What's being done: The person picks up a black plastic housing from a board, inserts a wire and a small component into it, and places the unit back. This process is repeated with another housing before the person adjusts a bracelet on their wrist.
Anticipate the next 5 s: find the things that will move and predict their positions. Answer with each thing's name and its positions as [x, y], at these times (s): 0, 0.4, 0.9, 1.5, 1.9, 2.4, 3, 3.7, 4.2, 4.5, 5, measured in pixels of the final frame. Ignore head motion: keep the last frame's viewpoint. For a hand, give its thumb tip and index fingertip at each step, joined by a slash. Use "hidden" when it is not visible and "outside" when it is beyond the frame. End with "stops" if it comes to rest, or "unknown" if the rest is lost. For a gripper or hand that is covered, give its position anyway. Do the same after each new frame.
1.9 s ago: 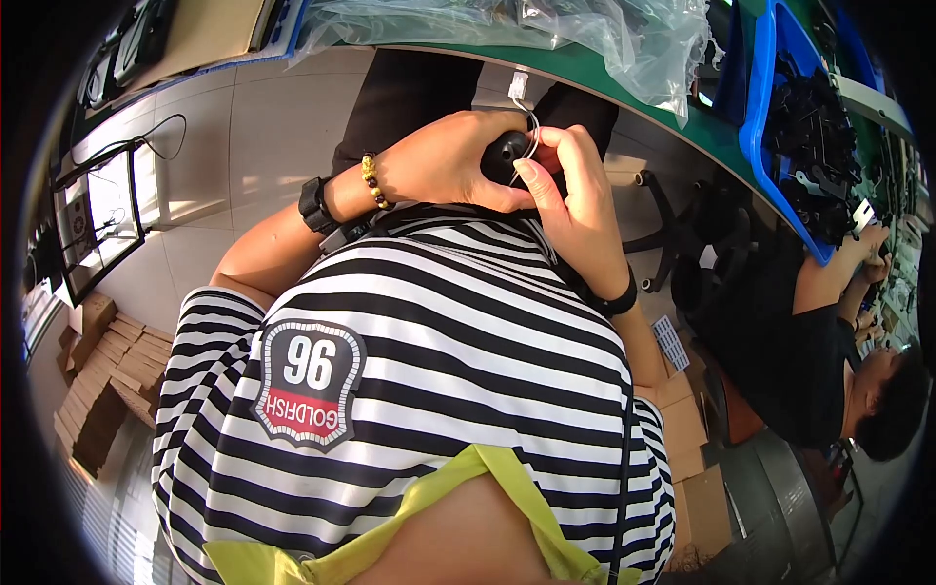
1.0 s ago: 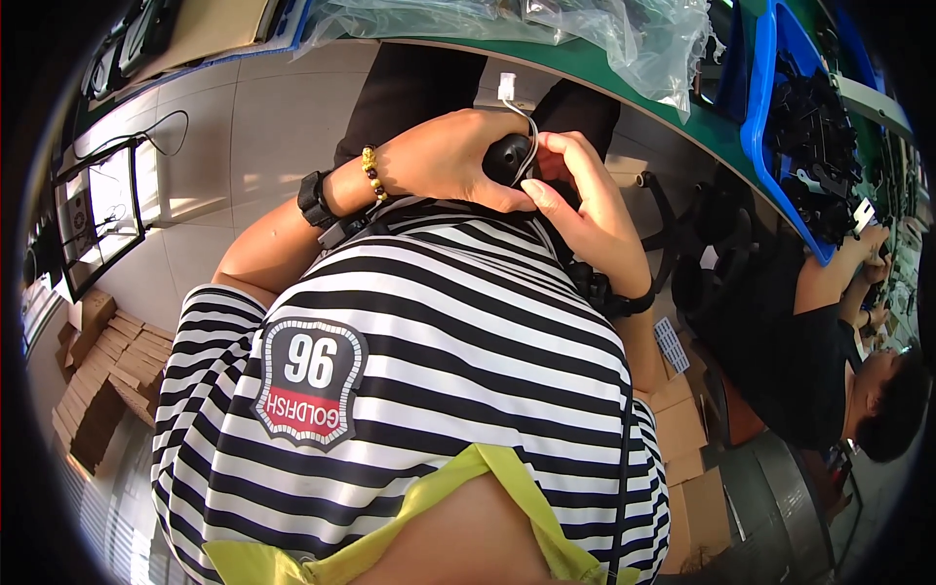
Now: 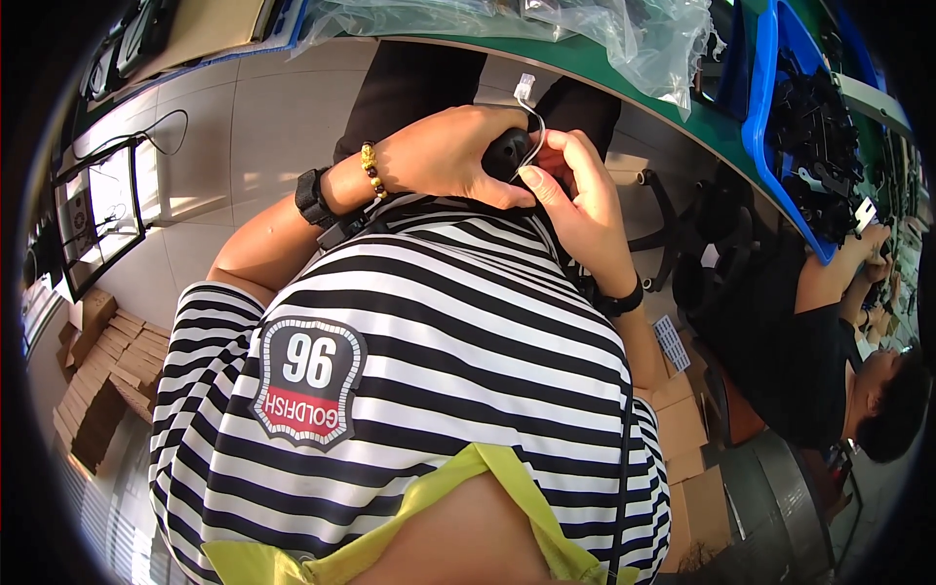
black plastic housing with white wire and bracket: [507, 154] [517, 158] [558, 139] [506, 155] [508, 179] [508, 136] [502, 153] [508, 182] stops
small black round component: hidden hidden hidden hidden hidden hidden [749, 55] [532, 189] [532, 182] [536, 190] [541, 187]
left hand: [524, 201]/[519, 146] [522, 210]/[538, 139] [525, 161]/[543, 121] [487, 150]/[518, 140] [490, 178]/[515, 172] [490, 117]/[501, 112] [499, 146]/[510, 135] [518, 175]/[517, 164] [516, 169]/[508, 171] [525, 167]/[504, 170] [531, 172]/[508, 171]
right hand: [523, 169]/[530, 141] [519, 173]/[527, 139] [555, 188]/[577, 142] [736, 96]/[727, 86] outside outside [749, 62]/[746, 25] [542, 200]/[539, 177] [530, 197]/[541, 178] [534, 203]/[549, 184] [533, 191]/[556, 185]

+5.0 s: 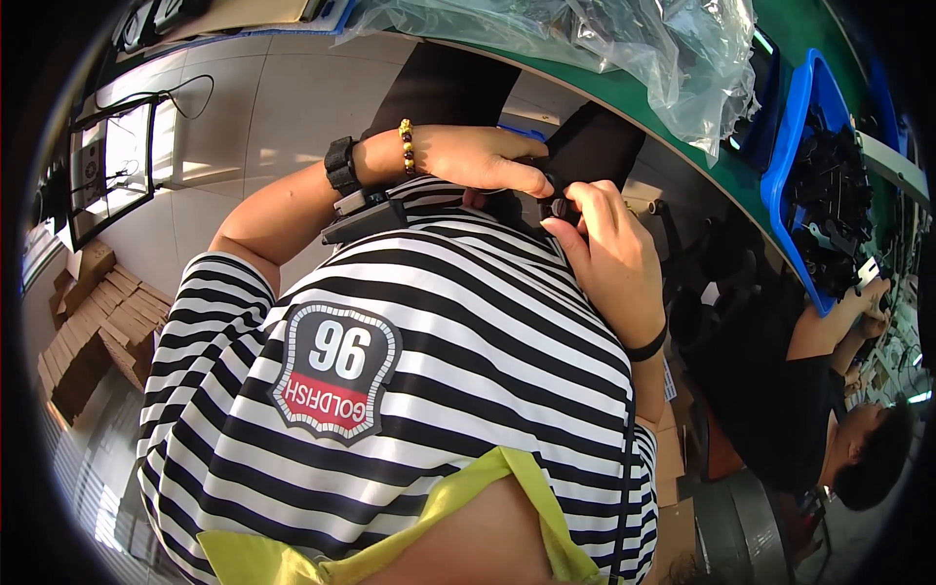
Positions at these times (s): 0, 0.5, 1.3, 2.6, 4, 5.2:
black plastic housing with white wire and bracket: [532, 202] [534, 203] [530, 202] [528, 149] [518, 173] [523, 193]
left hand: [552, 192]/[528, 187] [553, 201]/[534, 178] [550, 198]/[533, 171] [527, 166]/[516, 146] [530, 179]/[512, 161] [543, 205]/[526, 172]
right hand: [551, 211]/[574, 208] [550, 218]/[577, 213] [555, 213]/[575, 212] [531, 156]/[528, 142] [525, 161]/[517, 155] [542, 184]/[528, 171]

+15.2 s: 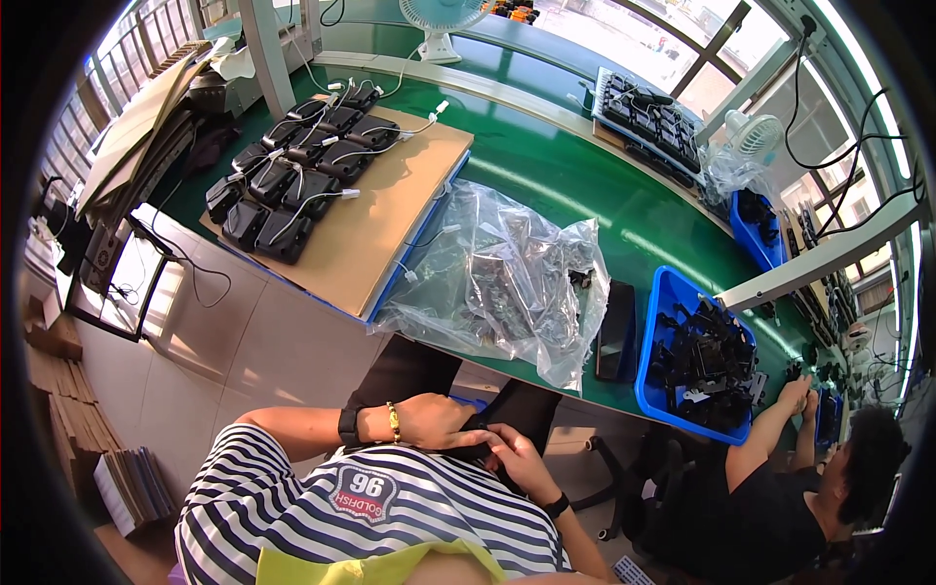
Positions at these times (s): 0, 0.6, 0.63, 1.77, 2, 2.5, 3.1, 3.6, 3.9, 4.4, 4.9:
black plastic housing with white wire and bracket: [471, 445] [622, 222] [617, 211] [604, 177] stops
left hand: [485, 440]/[461, 422] [458, 394]/[473, 393] [458, 399]/[469, 397] [466, 388]/[458, 377] [475, 402]/[474, 392] [478, 411]/[489, 400] [510, 392]/[504, 394] [496, 398]/[490, 391] [420, 412]/[425, 407] [460, 204]/[482, 224] [530, 244]/[530, 258]
right hand: [490, 442]/[481, 431] [635, 224]/[628, 220] [625, 207]/[618, 208] [424, 370]/[412, 355] [424, 383]/[417, 367] [407, 420]/[416, 393] [426, 400]/[438, 394] [429, 399]/[439, 392] [495, 391]/[501, 383] [418, 367]/[420, 353] [435, 353]/[452, 342]

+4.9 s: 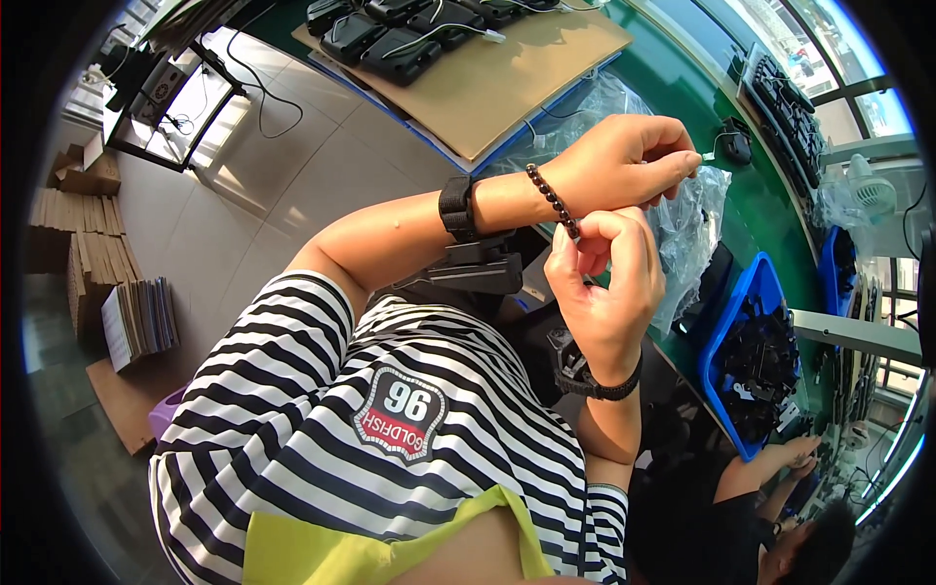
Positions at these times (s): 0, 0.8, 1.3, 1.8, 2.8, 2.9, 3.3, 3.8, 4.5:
black plastic housing with white wire: [401, 56] [401, 56] [448, 67] [465, 82] [618, 295] [615, 289] [601, 311] [573, 339] [560, 315]
left hand: [697, 164]/[683, 178] [438, 76]/[424, 31] [430, 76]/[436, 36] [445, 103]/[466, 46] [585, 340]/[621, 264] [587, 331]/[614, 264] [581, 337]/[593, 298] [543, 352]/[554, 333] [539, 317]/[548, 301]
right hand: [554, 233]/[582, 227] [624, 302]/[627, 300] [632, 320]/[637, 317] [593, 320]/[600, 320] [625, 313]/[625, 281] [625, 317]/[630, 282] [599, 335]/[624, 295] [704, 357]/[711, 349] [721, 346]/[728, 343]

